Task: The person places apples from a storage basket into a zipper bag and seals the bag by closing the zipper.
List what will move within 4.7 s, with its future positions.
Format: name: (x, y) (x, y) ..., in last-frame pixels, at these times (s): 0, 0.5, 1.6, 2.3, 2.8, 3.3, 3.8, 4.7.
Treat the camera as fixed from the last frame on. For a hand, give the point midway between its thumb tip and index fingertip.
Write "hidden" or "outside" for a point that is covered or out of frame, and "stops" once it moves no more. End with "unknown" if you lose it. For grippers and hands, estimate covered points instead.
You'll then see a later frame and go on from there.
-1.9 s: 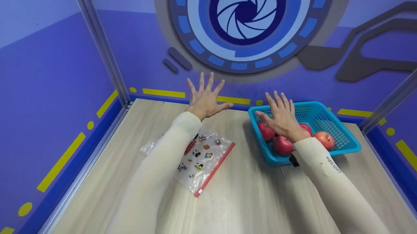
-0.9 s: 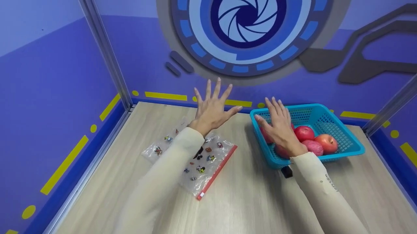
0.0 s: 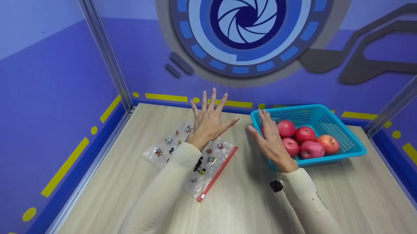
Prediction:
clear zipper bag with cartoon print: (195, 164) (195, 164) (195, 164) (195, 164) (188, 155) (188, 156) (189, 155) (195, 150)
left hand: (235, 108) (233, 113) (225, 132) (226, 152) (224, 165) (223, 168) (223, 164) (228, 152)
right hand: (256, 122) (250, 130) (247, 145) (243, 152) (241, 154) (240, 155) (238, 156) (233, 153)

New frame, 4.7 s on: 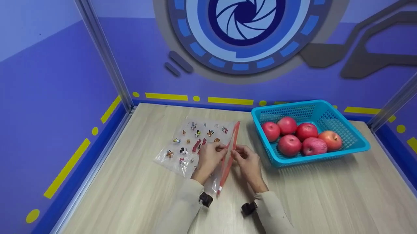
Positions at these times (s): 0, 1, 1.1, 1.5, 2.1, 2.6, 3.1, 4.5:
clear zipper bag with cartoon print: (195, 150) (213, 137) (214, 137) (215, 134) (213, 139) (215, 140) (218, 138) (220, 132)
left hand: (229, 151) (212, 130) (211, 129) (205, 126) (199, 125) (206, 128) (215, 129) (224, 134)
right hand: (235, 151) (247, 137) (249, 136) (254, 133) (255, 138) (253, 135) (251, 133) (259, 133)

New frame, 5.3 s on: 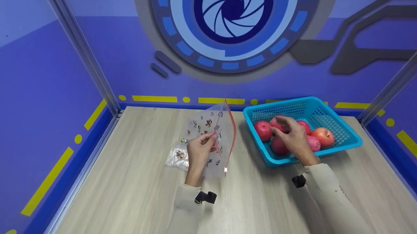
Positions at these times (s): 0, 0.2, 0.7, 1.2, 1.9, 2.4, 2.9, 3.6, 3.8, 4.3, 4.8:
red apple: (280, 145) (280, 145) (280, 145) (280, 145) (280, 145) (281, 144) (282, 143) (281, 142) (281, 140) (281, 138) (282, 133)
right hand: (275, 126) (277, 126) (276, 127) (283, 132) (285, 139) (284, 141) (283, 142) (283, 140) (283, 139) (285, 137) (287, 132)

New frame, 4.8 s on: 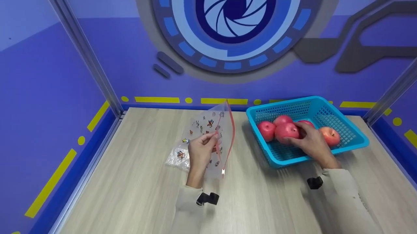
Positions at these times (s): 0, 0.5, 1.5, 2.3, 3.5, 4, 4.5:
clear zipper bag with cartoon print: (209, 135) (208, 136) (207, 136) (204, 137) (200, 138) (194, 145) (193, 145)
red apple: (286, 133) (277, 127) (243, 127) (233, 130) (234, 134) (222, 149) (223, 154)
right hand: (291, 133) (283, 128) (251, 128) (240, 130) (238, 136) (243, 137) (243, 142)

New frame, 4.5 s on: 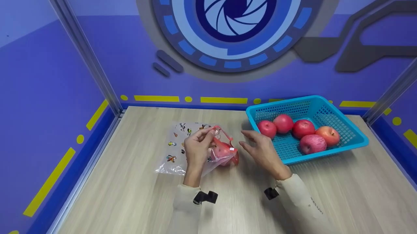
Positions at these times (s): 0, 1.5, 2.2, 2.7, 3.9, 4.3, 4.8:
red apple: (267, 129) (265, 129) (266, 129) (267, 129) (257, 126) (241, 138) (232, 143)
right hand: (243, 141) (267, 131) (270, 133) (271, 134) (264, 129) (249, 141) (240, 145)

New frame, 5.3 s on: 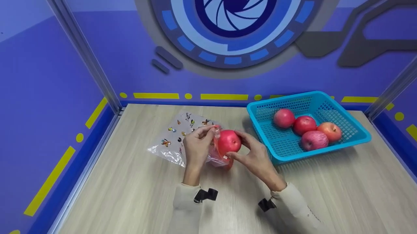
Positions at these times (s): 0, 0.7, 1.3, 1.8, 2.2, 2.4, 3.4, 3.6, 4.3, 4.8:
clear zipper bag with cartoon print: (187, 140) (187, 136) (196, 146) (196, 147) (199, 148) (199, 147) (203, 146) (205, 145) (210, 139) (213, 137)
red apple: (224, 161) (223, 161) (231, 161) (232, 160) (228, 157) (224, 157) (222, 153) (218, 151) (212, 146) (218, 142)
red apple: (228, 142) (228, 143) (231, 145) (225, 145) (208, 156) (205, 156) (201, 155) (200, 153) (198, 148) (201, 146)
left hand: (217, 130) (222, 130) (220, 131) (216, 132) (213, 130) (211, 129) (204, 126) (203, 125) (196, 123) (195, 121)
right hand: (233, 145) (232, 145) (232, 146) (239, 144) (244, 152) (243, 156) (242, 151) (242, 147) (249, 128) (253, 118)

